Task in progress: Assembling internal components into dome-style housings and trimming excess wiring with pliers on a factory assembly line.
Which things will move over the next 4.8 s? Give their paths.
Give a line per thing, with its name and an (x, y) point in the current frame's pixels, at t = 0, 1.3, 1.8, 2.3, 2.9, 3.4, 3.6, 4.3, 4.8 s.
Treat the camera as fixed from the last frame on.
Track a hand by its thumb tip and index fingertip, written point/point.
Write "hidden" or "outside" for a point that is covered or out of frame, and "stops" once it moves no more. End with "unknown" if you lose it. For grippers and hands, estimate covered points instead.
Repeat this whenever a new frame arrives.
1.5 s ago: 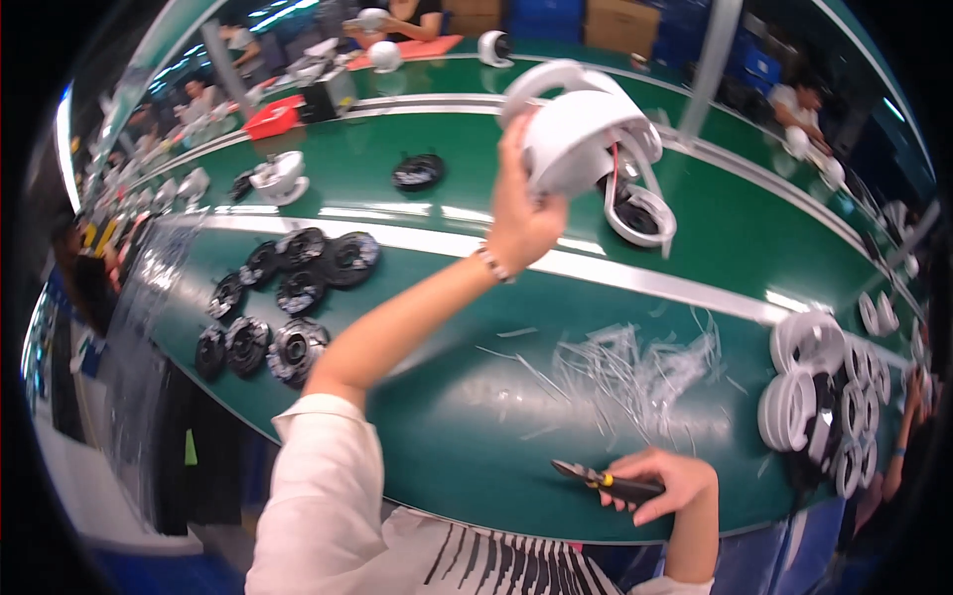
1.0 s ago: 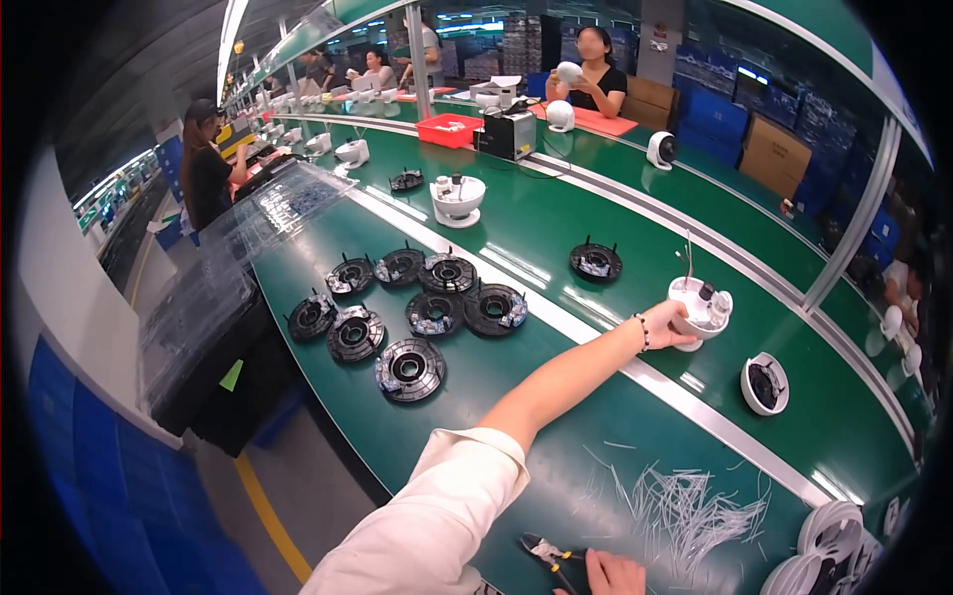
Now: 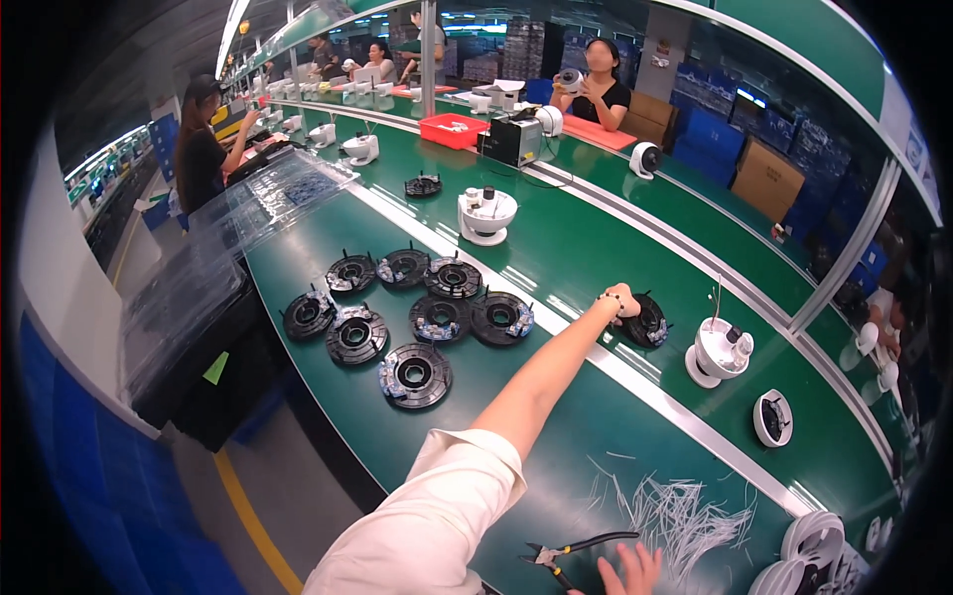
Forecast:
black disc with circuit board: (640, 320) (647, 393) (649, 398) (657, 445) (651, 468) (638, 466) (637, 469) (638, 452) (650, 452)
white plastic ring cover: hidden (599, 545) (589, 534) (687, 467) (645, 471) (630, 470) (628, 472) (639, 459) (650, 454)
left hand: (630, 308)/(624, 308) (624, 407)/(624, 371) (629, 417)/(633, 372) (626, 462)/(642, 414) (627, 419)/(654, 446) (625, 416)/(651, 449) (621, 395)/(655, 454) (648, 408)/(663, 442) (658, 405)/(665, 442)
right hand: (583, 589)/(610, 559) outside/(598, 592) (543, 574)/(622, 512) (630, 486)/(730, 457) (584, 507)/(693, 453) (580, 511)/(677, 446) (579, 514)/(674, 445) (617, 495)/(680, 454) (660, 491)/(671, 474)

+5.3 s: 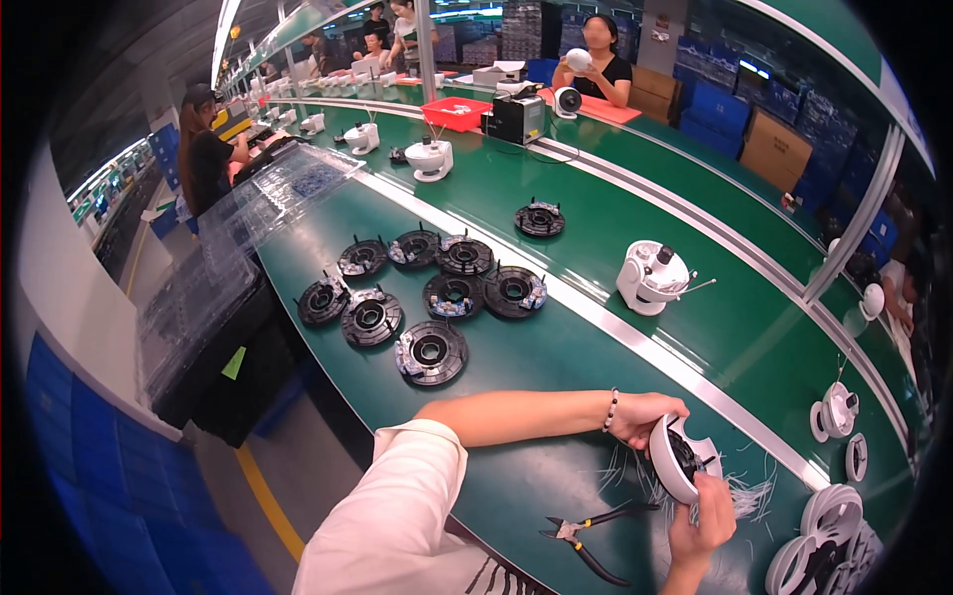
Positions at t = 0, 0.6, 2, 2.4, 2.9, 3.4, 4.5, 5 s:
yellow and black cutting pliers: (588, 535) (588, 535) (588, 535) (588, 535) (588, 535) (643, 537) (741, 509) (723, 529)
black disc with circuit board: (683, 457) (691, 456) (737, 488) (781, 399) (831, 436) stops
white plastic ring cover: (682, 461) (688, 460) (735, 492) (781, 401) (831, 437) stops
white dome housing with wires: (654, 277) (654, 277) (654, 277) (654, 277) (654, 277) (761, 357) (818, 479) (809, 459)
left hand: (683, 410)/(668, 446) (679, 411)/(672, 436) (699, 480)/(708, 467) (756, 367)/(752, 379) (731, 382)/(726, 346) (726, 368)/(725, 317) (739, 415)/(793, 394) (731, 407)/(783, 376)
right hand: (687, 498)/(698, 481) (694, 492)/(715, 471) (778, 497)/(767, 476) (594, 562)/(635, 505) (594, 574)/(633, 503) (630, 576)/(661, 539) (749, 527)/(707, 517) (723, 557)/(688, 534)

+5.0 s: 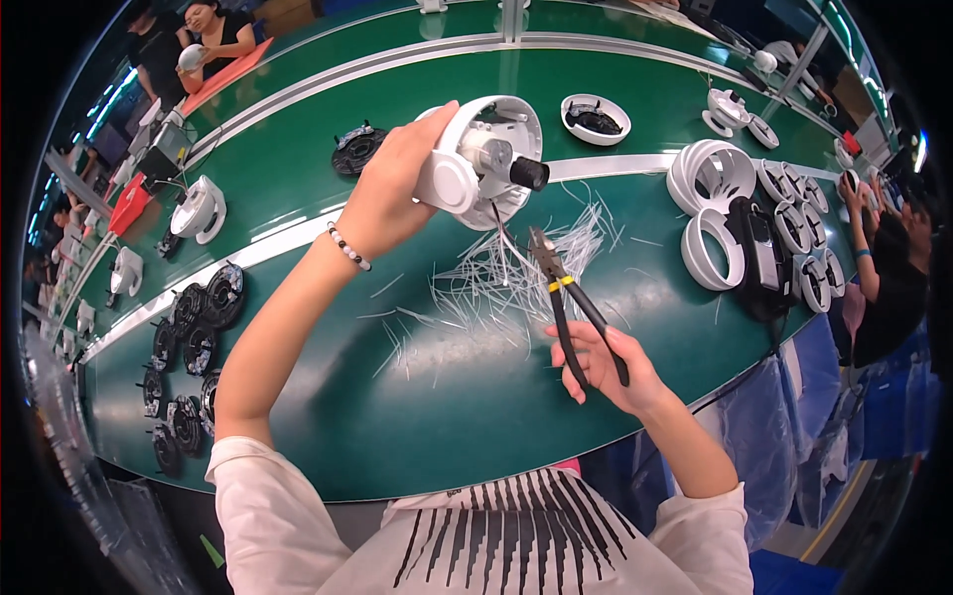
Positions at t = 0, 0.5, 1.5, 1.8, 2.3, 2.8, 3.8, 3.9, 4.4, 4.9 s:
yellow and black cutting pliers: (569, 300) (479, 393) (452, 436) (438, 438) (438, 433) (437, 442) (205, 439) (203, 392) (283, 81) (310, 124)
white dome housing with wires: (484, 161) (470, 78) (431, 72) stops
black disc with circuit board: (359, 152) (359, 152) (370, 170) (316, 306) (287, 353) (288, 392) stops
left hand: (448, 185)/(459, 108) (488, 123)/(458, 93) (384, 160)/(382, 150) (345, 235)/(365, 244) (325, 319)/(318, 306) (280, 317)/(274, 284) (285, 447)/(225, 354) (283, 424)/(223, 316) (248, 183)/(238, 181) (284, 153)/(279, 157)
right hand: (606, 324)/(549, 329) (527, 420)/(507, 361) (509, 445)/(472, 388) (501, 463)/(451, 405) (499, 440)/(476, 376) (501, 449)/(451, 398) (282, 471)/(203, 391) (262, 421)/(189, 352) (325, 58)/(294, 53) (349, 101)/(322, 92)

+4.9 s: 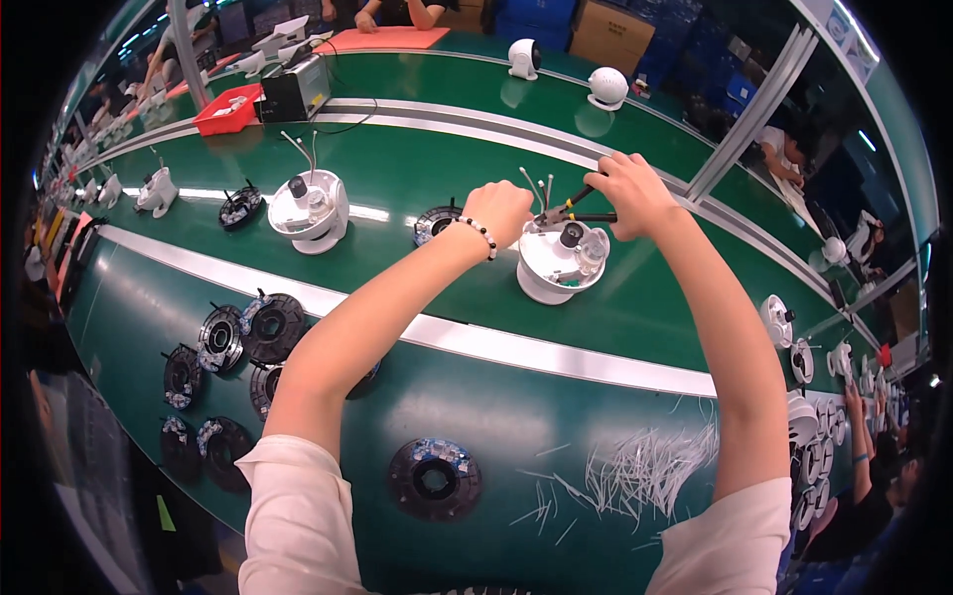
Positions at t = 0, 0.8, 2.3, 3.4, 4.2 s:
yellow and black cutting pliers: (573, 211) (664, 215) (448, 162) (543, 140) (431, 153)
black disc with circuit board: (241, 207) (241, 207) (241, 207) (307, 231) (175, 293)
left hand: (527, 216)/(518, 213) (604, 303)/(593, 297) (396, 209)/(399, 196) (346, 236)/(343, 211) (183, 299)/(184, 295)
right hand: (621, 222)/(602, 190) (697, 233)/(689, 208) (493, 163)/(473, 139) (603, 145)/(579, 103) (498, 153)/(463, 110)

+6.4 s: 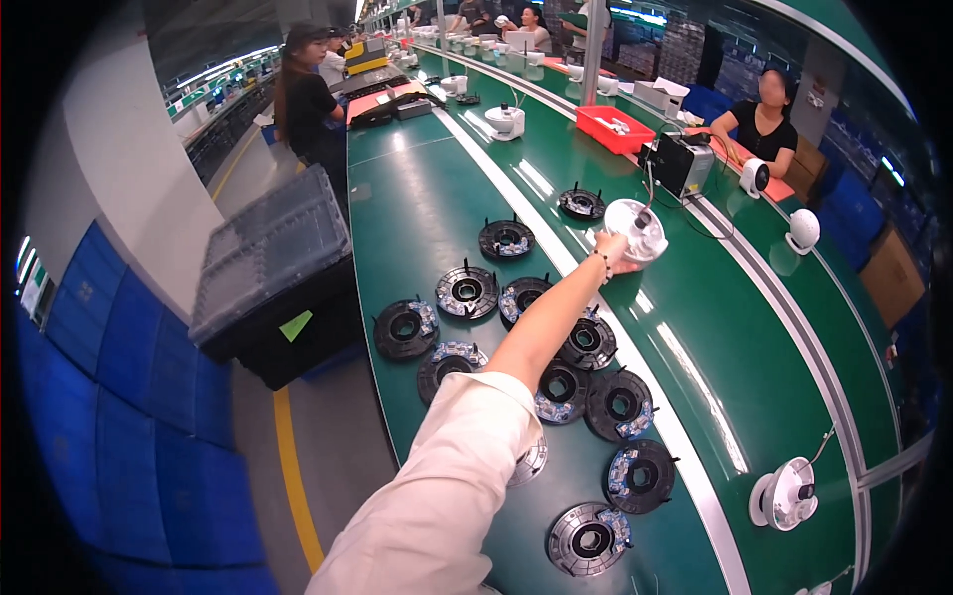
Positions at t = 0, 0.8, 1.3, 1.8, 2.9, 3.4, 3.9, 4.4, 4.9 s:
yellow and black cutting pliers: hidden (712, 581) outside outside outside outside outside outside outside
white dome housing with wires: (631, 234) (743, 524) (741, 572) (783, 557) (779, 486) stops
black disc with circuit board: (581, 204) (581, 204) (581, 204) (581, 204) (581, 204) (638, 275) (666, 316) (423, 474) (468, 471)
left hand: (613, 236)/(616, 235) (673, 491)/(717, 446) (678, 536)/(732, 493) (719, 536)/(772, 494) (740, 369)/(725, 368) (638, 296)/(640, 279) (642, 363)/(660, 334) (408, 525)/(425, 502) (464, 537)/(494, 525)

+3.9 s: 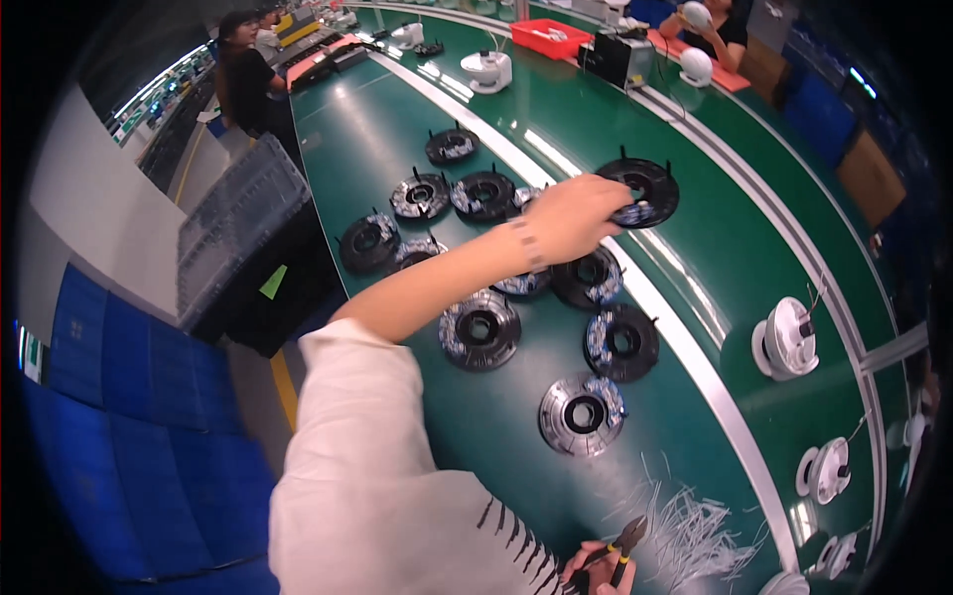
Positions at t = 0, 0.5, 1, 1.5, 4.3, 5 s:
yellow and black cutting pliers: (616, 556) (604, 565) (604, 554) (577, 542) hidden (560, 534)
black disc with circuit board: (636, 193) (413, 384) (463, 380) (494, 336) (530, 375) (530, 375)
left hand: (609, 230)/(622, 198) (396, 432)/(409, 404) (455, 440)/(482, 421) (492, 387)/(510, 370) unknown
right hand: (609, 585)/(610, 554) (571, 590)/(564, 556) (539, 565)/(563, 522) (522, 532)/(562, 507) outside (545, 559)/(597, 516)

